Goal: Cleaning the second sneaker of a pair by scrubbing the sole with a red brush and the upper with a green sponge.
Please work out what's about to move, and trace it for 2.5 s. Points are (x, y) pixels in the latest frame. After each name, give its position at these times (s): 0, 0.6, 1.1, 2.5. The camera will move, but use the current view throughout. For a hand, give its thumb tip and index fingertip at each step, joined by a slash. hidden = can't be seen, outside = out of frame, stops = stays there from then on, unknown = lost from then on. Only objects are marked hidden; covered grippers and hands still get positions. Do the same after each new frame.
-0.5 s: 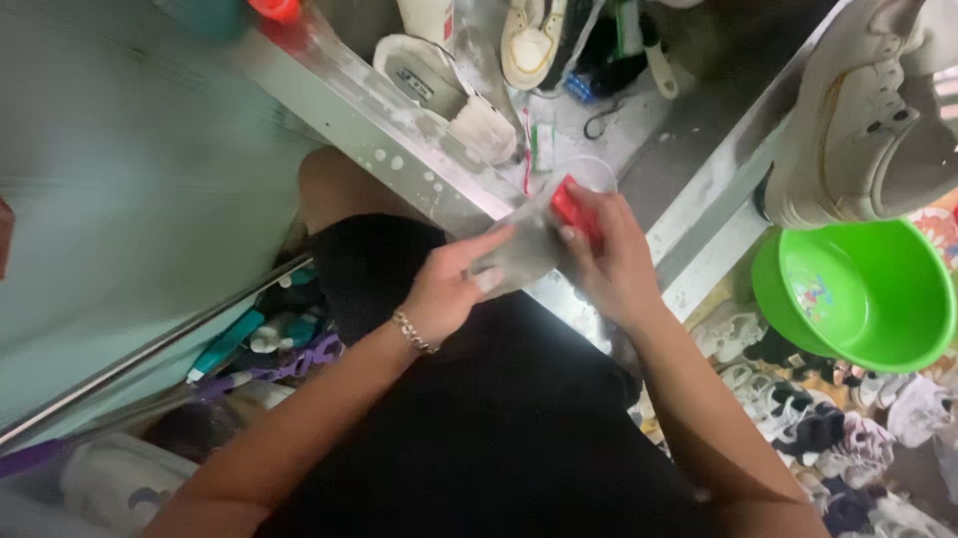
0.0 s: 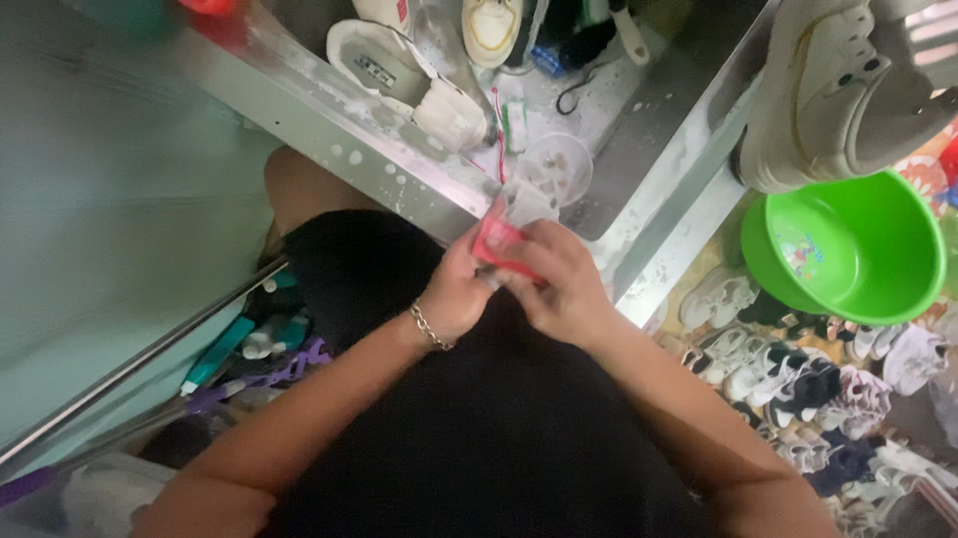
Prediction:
red scrub brush: (506, 250) (532, 224) (520, 223) (526, 200)
grey shoe insole: (515, 224) (508, 239) (505, 244) (501, 246)
left hand: (514, 269)/(514, 209) (520, 265)/(512, 189) (512, 262)/(505, 182) (499, 283)/(498, 214)
right hand: (509, 259)/(511, 246) (526, 252)/(529, 240) (520, 252)/(520, 242) (511, 234)/(511, 222)

